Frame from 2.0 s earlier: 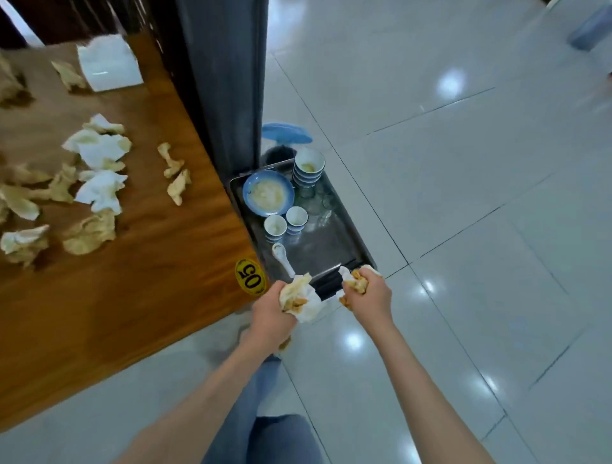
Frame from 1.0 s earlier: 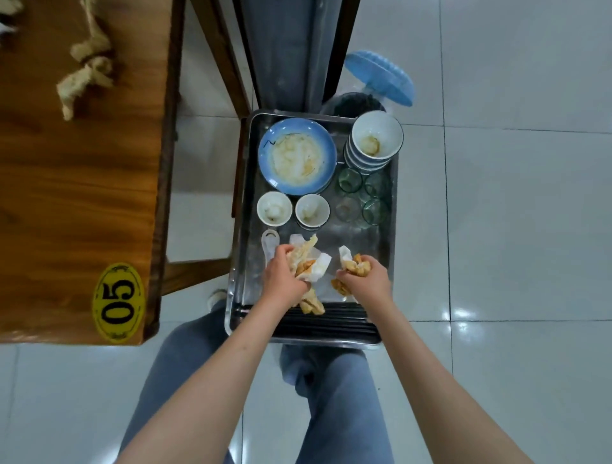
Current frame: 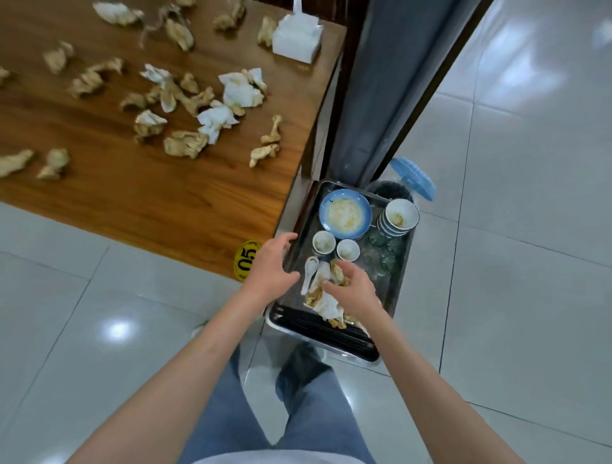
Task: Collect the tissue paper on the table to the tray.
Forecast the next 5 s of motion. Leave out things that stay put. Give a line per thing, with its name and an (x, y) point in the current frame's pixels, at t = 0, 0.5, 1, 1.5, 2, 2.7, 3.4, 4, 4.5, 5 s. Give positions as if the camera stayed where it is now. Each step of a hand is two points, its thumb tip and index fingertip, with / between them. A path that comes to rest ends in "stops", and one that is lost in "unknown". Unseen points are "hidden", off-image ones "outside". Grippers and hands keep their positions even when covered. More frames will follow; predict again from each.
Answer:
crumpled brown tissue bunch: (55, 164) (55, 164) (55, 164) (55, 164) (56, 149) (107, 95) (131, 85) (161, 99) (166, 112) (170, 106)
crumpled brown and white tissue bunch: (185, 144) (185, 144) (185, 144) (185, 144) (176, 138) (223, 124) (254, 98) (204, 109) (200, 124) (212, 145)
left hand: (299, 271)/(296, 233) (157, 237)/(143, 184) (46, 191)/(27, 156) (75, 160)/(35, 135) (48, 154)/(58, 141) (109, 102)/(110, 76) (137, 96)/(136, 59) (146, 121)/(167, 61) (150, 108)/(162, 87) (147, 105)/(168, 75)
right hand: (321, 280)/(335, 257) (197, 232)/(229, 194) (109, 205)/(141, 171) (140, 139)/(183, 114) (157, 135)/(163, 124) (176, 108)/(208, 100) (213, 93)/(232, 71) (173, 115)/(179, 68) (171, 112)/(179, 98) (188, 124)/(200, 111)

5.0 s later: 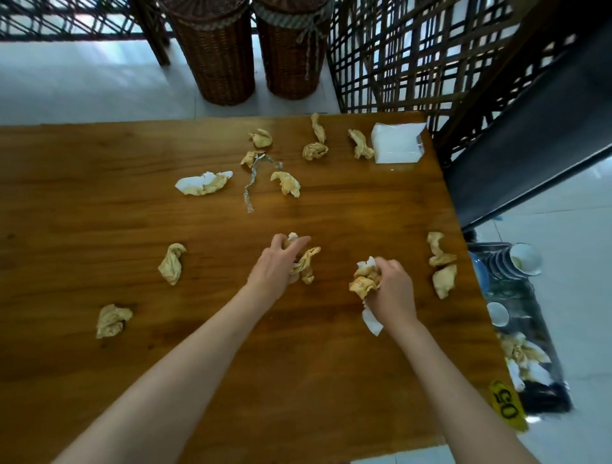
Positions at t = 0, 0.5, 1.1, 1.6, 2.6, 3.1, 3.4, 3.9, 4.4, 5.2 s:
crumpled brown tissue bunch: (302, 260) (310, 281) (488, 371) (534, 363) (488, 352) (488, 360) (488, 360) (488, 360) (488, 360) hidden
crumpled brown and white tissue bunch: (366, 283) (395, 316) (561, 397) (586, 387) (515, 357) (515, 374) (515, 374) (515, 374) (515, 374) hidden
twisted brown tissue bunch: (442, 266) (442, 266) (442, 266) (442, 266) (442, 266) (442, 266) (442, 266) (442, 266) (442, 266) (413, 265)
left hand: (292, 275)/(307, 235) (297, 288)/(310, 267) (512, 405)/(522, 377) (569, 393)/(565, 372) (532, 374)/(508, 355) (585, 387)/(568, 354) (579, 406)/(560, 369) outside/(501, 437) (423, 374)/(399, 329) (351, 338)/(330, 299)
right hand: (368, 285)/(369, 263) (398, 327)/(404, 312) (605, 428)/outside outside (564, 371)/(555, 351) (611, 365)/(593, 334) outside/(596, 322) (535, 439)/(524, 362) (452, 317)/(442, 267) (417, 270)/(413, 264)

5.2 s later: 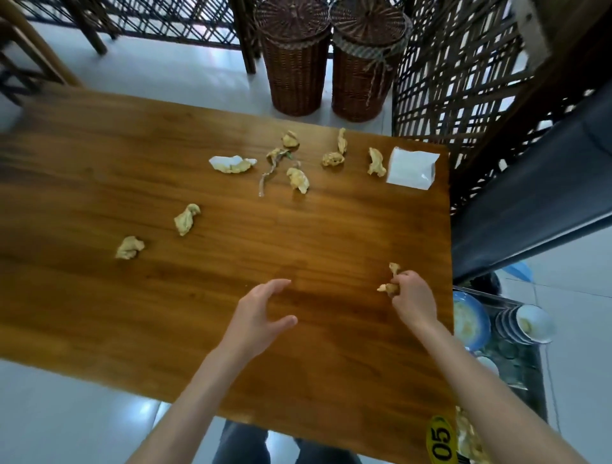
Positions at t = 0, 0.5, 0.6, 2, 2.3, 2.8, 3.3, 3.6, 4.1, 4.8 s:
twisted brown tissue bunch: (391, 282) (256, 257) (235, 249) (290, 169) (284, 169) (279, 167) (285, 184) (320, 155) (330, 157) (348, 152)
crumpled brown tissue wad: (129, 248) (129, 248) (139, 246) (211, 215) (211, 216) (240, 182) (247, 175) (276, 145) (298, 154) (298, 154)
crumpled brown tissue: (186, 219) (186, 219) (186, 219) (214, 215) (212, 215) (240, 180) hidden hidden hidden hidden
stained white tissue: (231, 165) (231, 165) (231, 165) (231, 165) (231, 165) (239, 162) (248, 168) (276, 137) (300, 145) (301, 147)
left hand: (297, 315)/(291, 277) (146, 265)/(144, 240) (133, 257)/(138, 231) (207, 214)/(211, 203) (205, 210)/(211, 202) (231, 179)/(233, 164) (238, 178)/(241, 165) (266, 150)/(271, 136) (303, 157)/(306, 130) (294, 156)/(298, 141)
right hand: (393, 287)/(391, 281) (253, 265)/(253, 256) (231, 256)/(233, 245) (287, 169)/(295, 164) (282, 168)/(290, 163) (252, 186)/(284, 150) (294, 183)/(291, 175) (325, 157)/(328, 151) (311, 156)/(340, 131) (343, 153)/(349, 149)

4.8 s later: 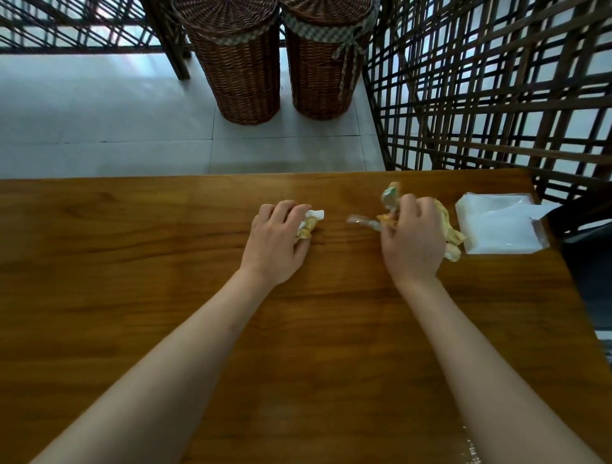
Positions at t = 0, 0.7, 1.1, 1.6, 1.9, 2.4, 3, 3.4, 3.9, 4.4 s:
twisted brown tissue bunch: (395, 216) (423, 219) (410, 336) outside outside hidden outside outside outside outside
crumpled brown tissue wad: (308, 225) (311, 227) (288, 337) outside outside hidden outside outside outside outside
stained white tissue: (313, 217) (315, 220) (292, 320) outside outside outside outside outside hidden hidden
left hand: (304, 234)/(304, 207) (304, 237)/(302, 218) (286, 343)/(281, 324) outside outside outside outside outside outside outside
right hand: (386, 217)/(397, 211) (424, 221)/(429, 217) (404, 330)/(416, 301) outside outside outside outside outside outside outside

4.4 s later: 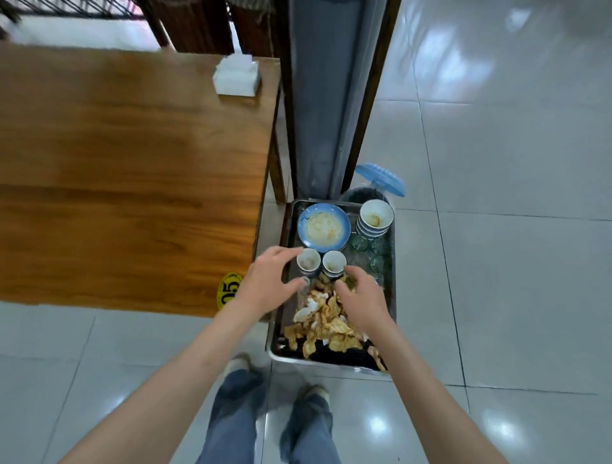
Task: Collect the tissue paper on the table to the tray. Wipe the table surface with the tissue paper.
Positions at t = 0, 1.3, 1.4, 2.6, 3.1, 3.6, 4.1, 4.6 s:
clean white tissue sheet: hidden (225, 57) (225, 57) (219, 24) (179, 12) (121, 54) (156, 141) (171, 151)
left hand: (303, 278)/(301, 244) (193, 105)/(187, 61) (205, 99)/(198, 52) (237, 97)/(234, 66) (214, 103)/(203, 54) (141, 138)/(118, 91) (131, 157)/(117, 124) (135, 150)/(128, 123)
right hand: (337, 279)/(344, 262) (215, 76)/(235, 53) (224, 70)/(238, 41) (230, 22)/(230, 25) (194, 9)/(193, 15) (139, 25)/(144, 24) (156, 150)/(167, 141) (174, 140)/(179, 144)

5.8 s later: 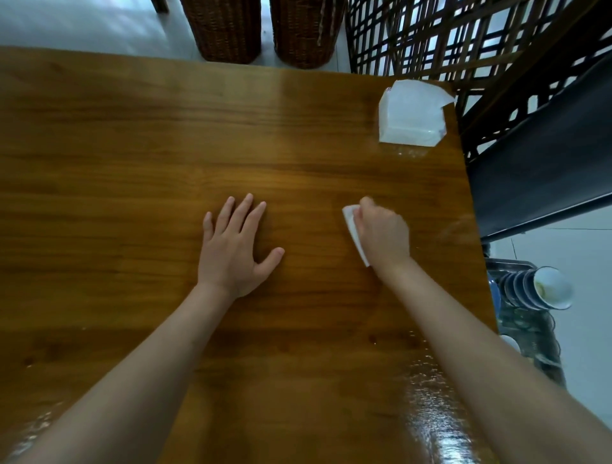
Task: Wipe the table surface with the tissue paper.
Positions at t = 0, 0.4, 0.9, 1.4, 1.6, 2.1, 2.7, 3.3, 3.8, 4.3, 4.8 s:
clean white tissue sheet: (357, 232) (349, 252) (383, 318) (354, 309) (314, 347) (322, 338) (161, 337) (143, 331) (126, 337) (110, 371) (39, 336)
left hand: (281, 243)/(261, 202) (282, 244)/(261, 203) (269, 361)/(248, 310) (264, 364)/(242, 312) (263, 363)/(242, 312) (235, 374)/(219, 321) (66, 367)/(65, 313) (58, 362)/(65, 312) (47, 364)/(64, 314) (14, 374)/(2, 323) outside
right hand: (359, 209)/(364, 221) (351, 224)/(355, 239) (388, 289)/(391, 304) (351, 299)/(361, 312) (318, 359)/(323, 347) (329, 335)/(332, 331) (167, 326)/(173, 337) (152, 320)/(153, 332) (129, 328)/(135, 343) (120, 379)/(124, 360) (55, 335)/(59, 337)

